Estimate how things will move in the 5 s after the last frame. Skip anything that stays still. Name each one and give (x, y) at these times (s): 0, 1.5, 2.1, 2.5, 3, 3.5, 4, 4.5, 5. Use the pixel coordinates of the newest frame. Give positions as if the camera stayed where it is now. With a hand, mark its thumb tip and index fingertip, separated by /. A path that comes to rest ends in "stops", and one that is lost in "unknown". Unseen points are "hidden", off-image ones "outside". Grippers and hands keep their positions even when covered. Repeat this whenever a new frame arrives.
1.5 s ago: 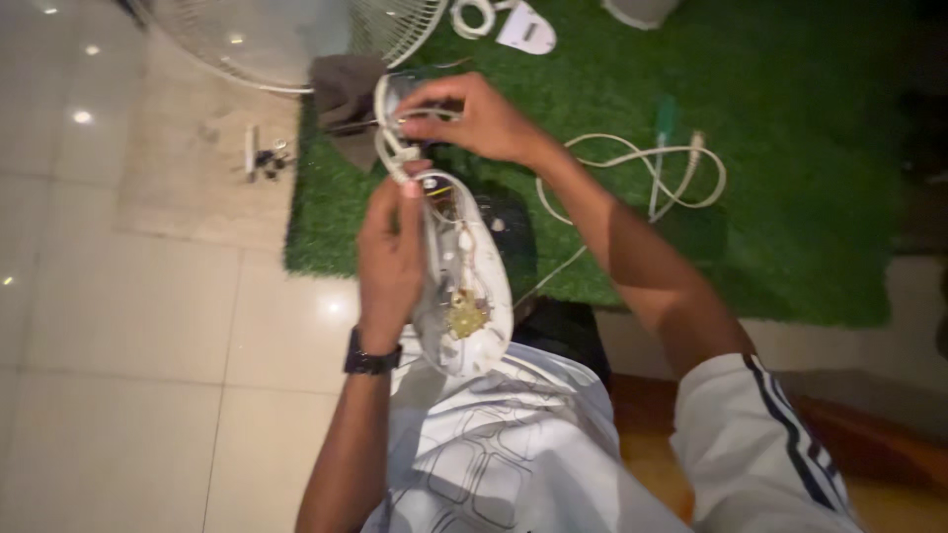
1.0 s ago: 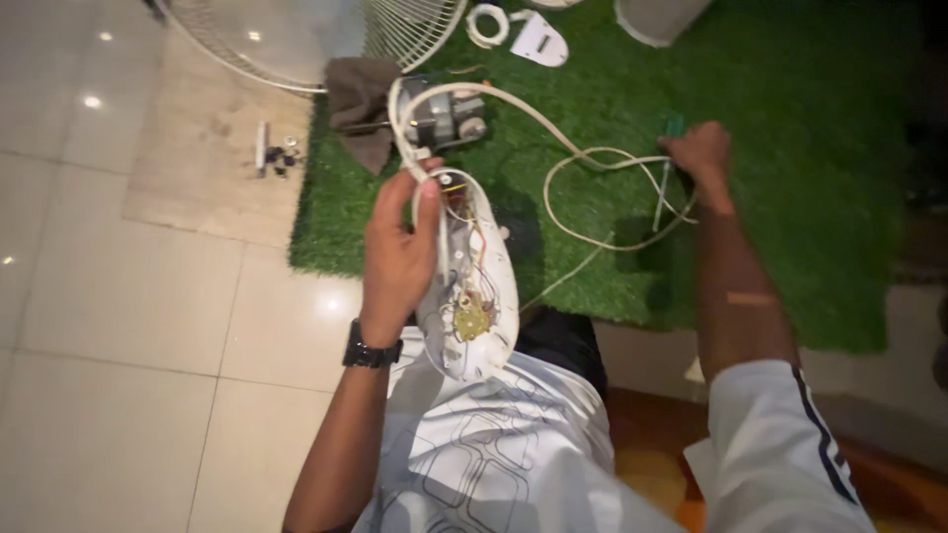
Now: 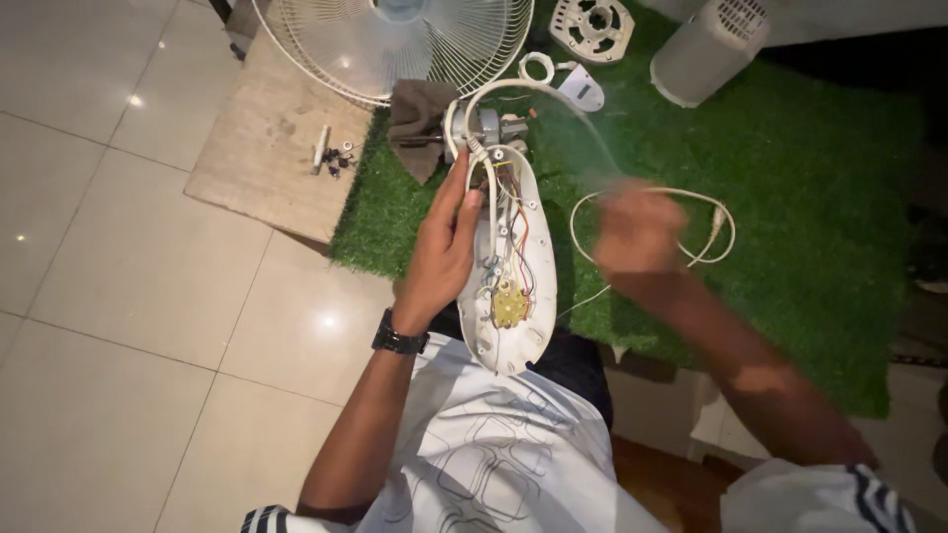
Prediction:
white fan base housing: (508, 261) (506, 273) (496, 261) (501, 258) (516, 259) (581, 239) (569, 239) (536, 230) (529, 227)
green-handled screwdriver: (592, 163) (508, 162) (603, 113) (696, 158) stops
black cover plate: (521, 254) (521, 254) (521, 254) (521, 254) (521, 254) (521, 254) (452, 234) (543, 259) (522, 256)
left hand: (475, 199)/(466, 153) (475, 201)/(472, 162) (484, 205)/(466, 154) (486, 218)/(471, 153) (495, 219)/(484, 158) (430, 217)/(427, 220) (427, 237)/(405, 219) (562, 226)/(551, 178) (546, 217)/(531, 180)
right hand: (596, 194)/(585, 198) (545, 202)/(555, 206) (619, 184)/(614, 184) (662, 212)/(679, 193) (561, 288)/(533, 260) (631, 260)/(616, 241) (641, 253)/(594, 228) (625, 254)/(558, 229) (620, 249)/(553, 219)

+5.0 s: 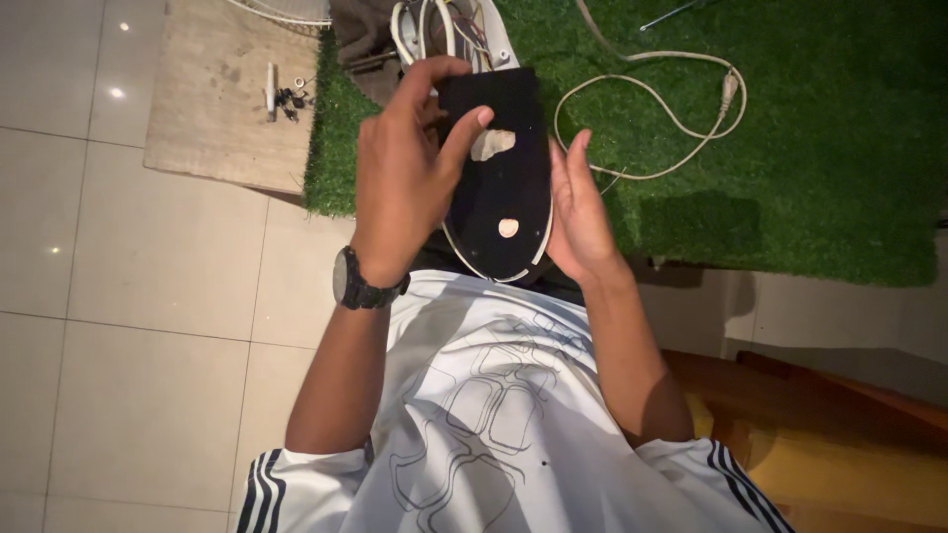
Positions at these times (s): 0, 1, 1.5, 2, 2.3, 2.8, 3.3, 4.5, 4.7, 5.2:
white fan base housing: (486, 133) (472, 145) (476, 155) (488, 170) (515, 161) (523, 178) (555, 126) (428, 148) (428, 155) (424, 158)
black cover plate: (496, 172) (478, 190) (481, 198) (491, 209) (517, 196) (547, 194) (621, 138) (430, 188) (426, 193) (425, 193)
small white slotted plate: outside outside outside outside outside outside outside (337, 26) (394, 75) (396, 78)
left hand: (488, 111)/(460, 68) (455, 138)/(422, 88) (458, 152)/(416, 98) (469, 175)/(415, 121) (427, 127)/(432, 98) outside outside outside (392, 51)/(407, 15) (386, 47)/(389, 14)
right hand: (587, 136)/(515, 120) (505, 188)/(509, 134) (507, 198)/(511, 140) (514, 200)/(521, 150) (538, 189)/(542, 143) (572, 198)/(565, 158) (617, 185)/(580, 135) (454, 171)/(456, 130) (449, 175)/(454, 132) (446, 181)/(453, 136)

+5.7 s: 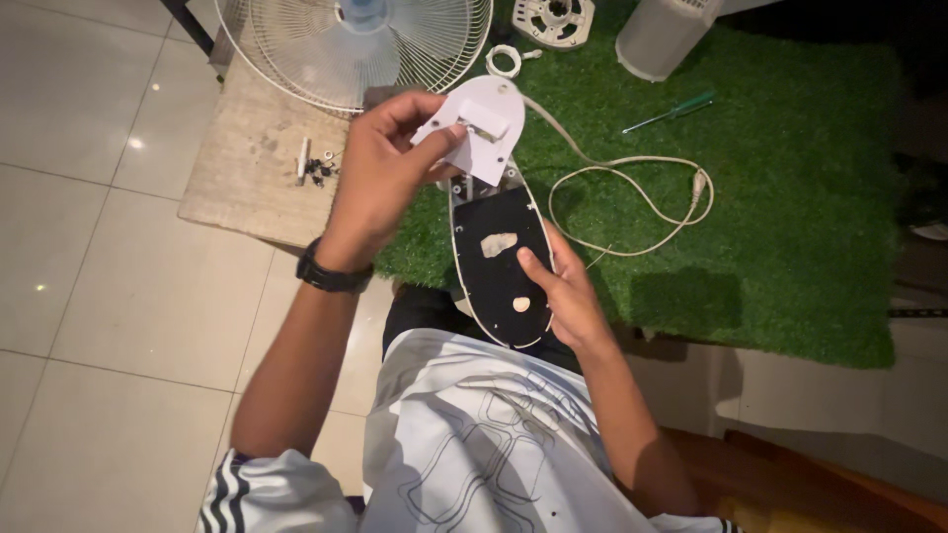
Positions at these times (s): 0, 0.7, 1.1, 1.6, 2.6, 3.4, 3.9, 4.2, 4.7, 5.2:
small white slotted plate: (477, 129) (484, 153) (478, 152) (474, 167) (475, 171) (473, 171) stops
left hand: (457, 134)/(457, 117) (471, 172)/(452, 137) (464, 180)/(453, 111) (504, 212)/(461, 120) (492, 189)/(430, 144) (485, 182)/(434, 133) (486, 179)/(461, 113) (487, 182)/(457, 122) (483, 181)/(466, 144) (474, 172)/(462, 124)

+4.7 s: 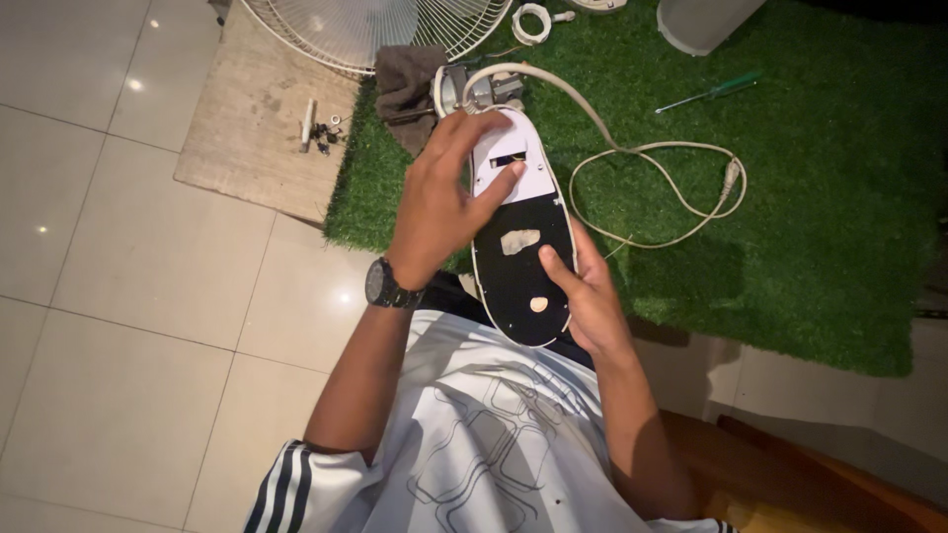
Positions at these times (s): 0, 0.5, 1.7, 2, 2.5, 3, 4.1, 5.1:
white fan base housing: (521, 227) (522, 224) (518, 228) (510, 230) (503, 236) (499, 240) stops
black cover plate: (524, 268) (525, 266) (522, 269) (514, 274) (509, 282) (506, 286) stops
small white slotted plate: (511, 155) (512, 152) (509, 155) (501, 155) (490, 168) (489, 172) stops
left hand: (519, 167)/(504, 126) (510, 157)/(502, 105) (507, 162)/(497, 142) (488, 166)/(452, 129) (480, 183)/(442, 124) (481, 190)/(444, 131) (495, 170)/(453, 133) (491, 169)/(465, 134)
right hand: (542, 251)/(546, 208) (543, 250)/(545, 208) (531, 193)/(523, 175) (525, 176)/(525, 141) (512, 189)/(517, 141) (508, 191)/(514, 140) (506, 194)/(510, 146) (506, 200)/(511, 149)

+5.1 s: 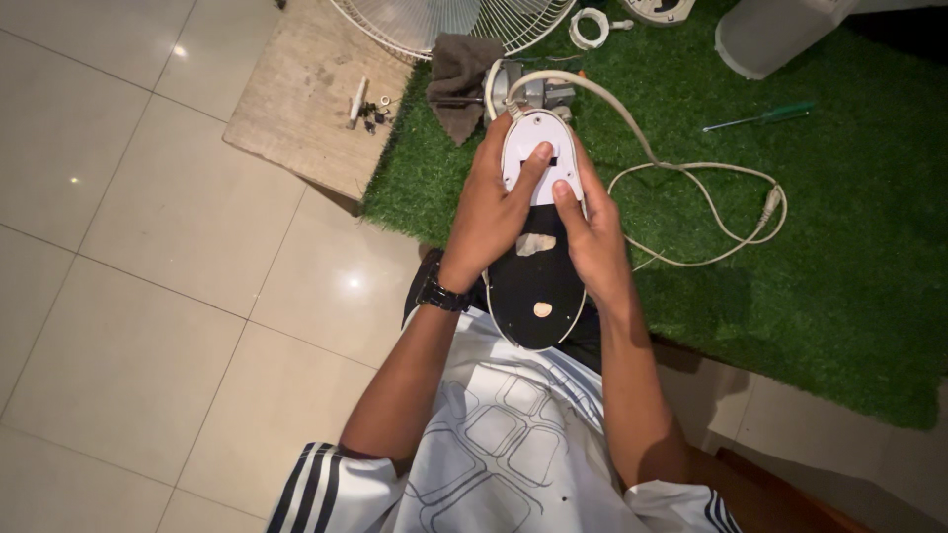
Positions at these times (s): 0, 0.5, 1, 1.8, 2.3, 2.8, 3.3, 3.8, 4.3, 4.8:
white fan base housing: (536, 228) (534, 230) (534, 230) (535, 251) (517, 196) (521, 195) (508, 189) (558, 225) (565, 225) (565, 230)
black cover plate: (535, 274) (531, 276) (532, 276) (523, 311) (518, 289) (511, 265) (505, 238) (551, 265) (558, 266) (558, 270)
small white slotted plate: (539, 158) (537, 161) (538, 160) (553, 211) (542, 208) (545, 207) (526, 164) (568, 177) stops
small metal screw: hidden hidden hidden hidden hidden hidden hidden (609, 158) (600, 220) (614, 177)
left hand: (545, 148)/(522, 110) (542, 151)/(524, 110) (543, 152)/(518, 110) (556, 227)/(536, 183) (556, 217)/(545, 176) (562, 220)/(546, 175) (540, 168)/(520, 125) (580, 172)/(558, 124) (588, 166)/(569, 119) (588, 173)/(564, 126)
right hand: (554, 182)/(566, 133) (551, 186)/(566, 135) (552, 191)/(568, 137) (397, 65)/(393, 47) (372, 91)/(372, 87) (377, 116)/(389, 105) (464, 20)/(464, 9) (618, 175)/(622, 157) (597, 226)/(607, 209) (614, 192)/(622, 177)

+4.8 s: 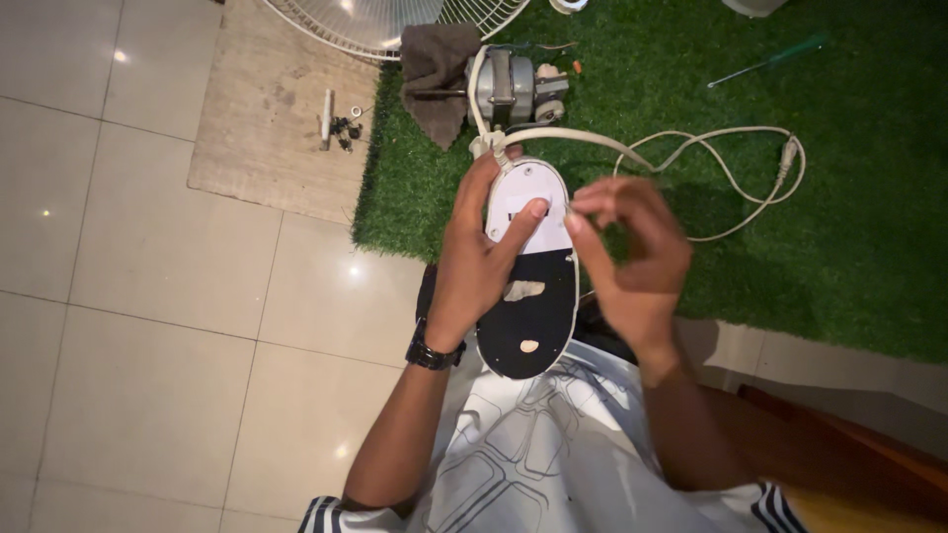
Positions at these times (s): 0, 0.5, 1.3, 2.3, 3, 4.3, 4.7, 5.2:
white fan base housing: (527, 268) (526, 269) (528, 268) (524, 265) (541, 243) (516, 301) stops
green-handled screwdriver: (766, 62) (766, 62) (766, 62) (766, 62) (752, 52) (682, 201) (677, 197) (664, 225)
black cover plate: (526, 312) (524, 313) (526, 311) (523, 311) (541, 283) (516, 347) stops
small white slotted plate: (527, 209) (528, 209) (528, 212) (527, 212) (538, 195) (524, 230) stops
small metal screw: (569, 209) (544, 181) (532, 172) (535, 175) (542, 165) (529, 191) stops
left hand: (541, 206)/(509, 154) (542, 209)/(510, 154) (546, 212)/(505, 156) (546, 218)/(510, 161) (550, 198)/(522, 147) (538, 231)/(509, 175) stops
right hand: (571, 223)/(578, 209) (551, 192)/(550, 174) (537, 178)/(538, 162) (540, 192)/(543, 173) (760, 34)/(771, 41) (677, 192)/(815, 133) (686, 188)/(812, 132) (640, 219)/(712, 184)

